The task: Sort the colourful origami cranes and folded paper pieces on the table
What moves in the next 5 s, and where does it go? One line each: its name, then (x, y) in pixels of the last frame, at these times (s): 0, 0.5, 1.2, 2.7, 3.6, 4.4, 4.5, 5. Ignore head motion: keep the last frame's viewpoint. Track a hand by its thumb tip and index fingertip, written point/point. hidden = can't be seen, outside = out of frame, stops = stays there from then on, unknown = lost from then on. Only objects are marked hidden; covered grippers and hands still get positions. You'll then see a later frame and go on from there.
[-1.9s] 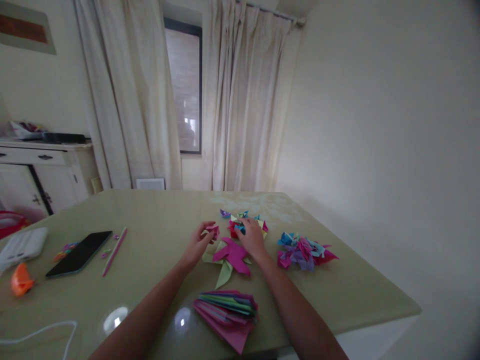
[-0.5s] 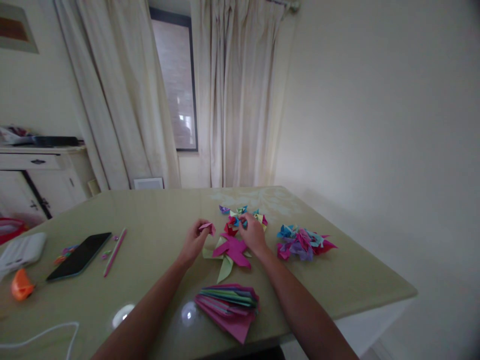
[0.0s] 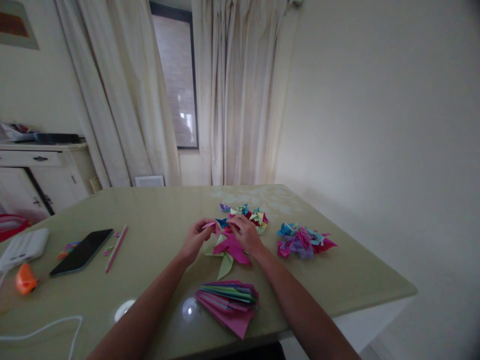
small pink origami piece: (211, 226) (213, 227) (216, 223) (220, 228) (222, 229) (223, 233) (222, 231) (222, 229)
small blue origami piece: (222, 223) (219, 223) (222, 218) (225, 233) (227, 236) stops
left hand: (216, 224)/(216, 226) (213, 224)/(212, 224) (216, 227)/(214, 218) (220, 229)/(220, 231) (222, 231)/(220, 235) (224, 234)/(222, 238) (224, 233)/(221, 237) (223, 232)/(223, 234)

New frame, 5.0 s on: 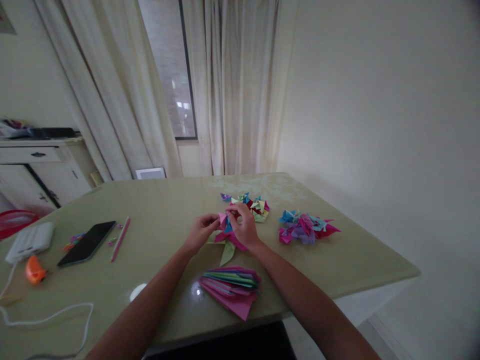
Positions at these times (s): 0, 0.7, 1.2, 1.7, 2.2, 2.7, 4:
small pink origami piece: (223, 218) (223, 221) (217, 215) (225, 217) (239, 207) (240, 206) hidden
small blue origami piece: (228, 226) (228, 219) (236, 239) (236, 239) (236, 239) (237, 238) (246, 200)
left hand: (224, 221)/(224, 223) (227, 224)/(226, 227) (223, 217)/(222, 219) (226, 221)/(222, 219) (239, 247)/(239, 230) (234, 236)/(238, 231) (229, 231)/(230, 222)
right hand: (229, 212)/(226, 212) (229, 211)/(226, 211) (230, 208)/(228, 208) (224, 216)/(225, 215) (241, 201)/(239, 203) (243, 201)/(241, 202) (243, 202)/(244, 198)

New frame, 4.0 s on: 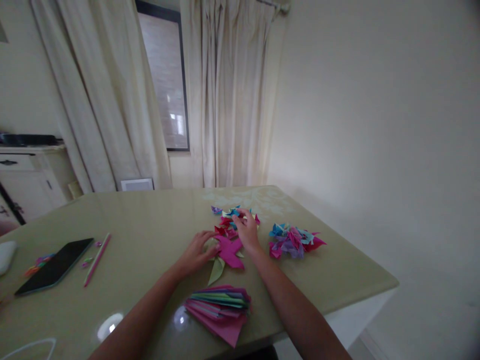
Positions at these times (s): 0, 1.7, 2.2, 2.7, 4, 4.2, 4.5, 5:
magenta paper ninja star: (229, 250) (207, 252) (186, 237) (174, 237) stops
light green paper ninja star: (218, 265) (210, 263) (191, 245) (172, 248) stops
stack of folded coloured papers: (221, 309) (221, 309) (211, 302) (205, 235) (203, 238) (205, 237) (210, 240) (212, 241)
left hand: (219, 246)/(220, 236) (207, 248)/(202, 247) (178, 226)/(165, 220) (203, 225)/(210, 223) (207, 227)/(205, 228) (208, 228)/(207, 230) (214, 233)/(212, 231) (215, 234)/(212, 233)
right hand: (234, 216)/(235, 211) (214, 235)/(215, 229) (215, 311)/(211, 292) (208, 240)/(205, 226) (228, 222)/(230, 222) (232, 221)/(240, 213) (215, 230)/(216, 229) (218, 229)/(217, 233)

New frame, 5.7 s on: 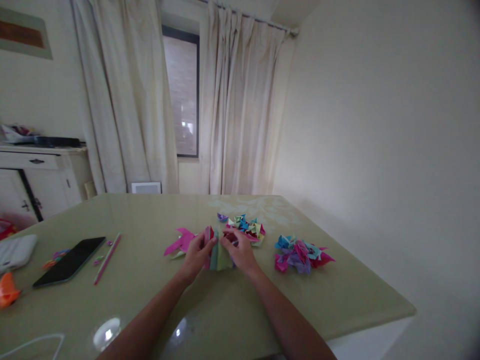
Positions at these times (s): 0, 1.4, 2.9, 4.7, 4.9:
left hand: (218, 237)/(217, 238) (216, 236)/(218, 235) (216, 235)/(215, 245) (207, 231)/(208, 231) (212, 235)/(212, 233)
right hand: (223, 236)/(225, 234) (246, 223)/(249, 217) (224, 239)/(221, 246) (241, 227)/(243, 220) (222, 238)/(222, 234)

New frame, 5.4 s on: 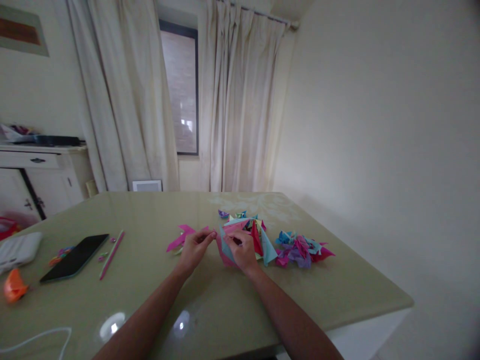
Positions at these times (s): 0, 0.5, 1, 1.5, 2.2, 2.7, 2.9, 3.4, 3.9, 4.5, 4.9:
left hand: (218, 233)/(217, 234) (218, 235)/(217, 235) (224, 242)/(224, 241) (224, 242)/(221, 245) (222, 242)/(223, 246) (223, 242)/(223, 243) (224, 243)/(223, 245) (224, 243)/(222, 244) (223, 241)/(223, 241) (220, 237)/(213, 236) (221, 237)/(222, 236)
right hand: (228, 232)/(226, 236) (222, 234)/(220, 236) (225, 233)/(222, 236) (225, 234)/(222, 238) (226, 233)/(222, 234) (222, 236)/(220, 236) (223, 237)/(221, 242) (226, 234)/(223, 236) (224, 234)/(221, 235) (219, 239)/(219, 234) (220, 240)/(219, 234)

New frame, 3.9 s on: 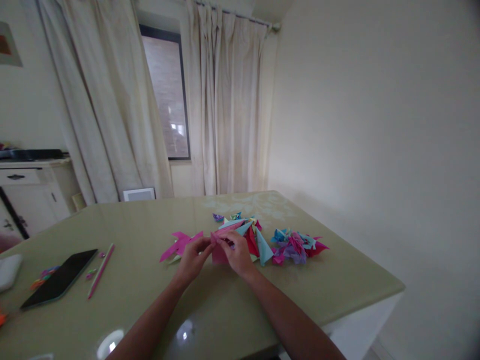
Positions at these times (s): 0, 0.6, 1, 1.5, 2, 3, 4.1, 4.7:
magenta paper ninja star: (180, 244) (180, 244) (180, 244) (180, 244) (180, 244) (221, 243) (214, 213) (214, 213)
pile of small origami pieces: (238, 219) (238, 219) (238, 219) (238, 219) (238, 219) (235, 222) (217, 242) (200, 240)
pile of origami cranes: (295, 246) (295, 246) (295, 246) (295, 246) (295, 246) (264, 227) hidden hidden
left hand: (217, 245)/(217, 244) (213, 242)/(207, 241) (214, 241)/(216, 240) (216, 245)/(214, 246) (208, 236)/(204, 240) (225, 262)/(230, 237) (215, 233)/(220, 220) (189, 243)/(195, 224)
right hand: (218, 238)/(215, 239) (213, 243)/(213, 238) (214, 244)/(213, 238) (219, 238)/(215, 239) (225, 229)/(223, 235) (244, 218)/(247, 210) (240, 253)/(237, 231) (222, 222)/(219, 211)

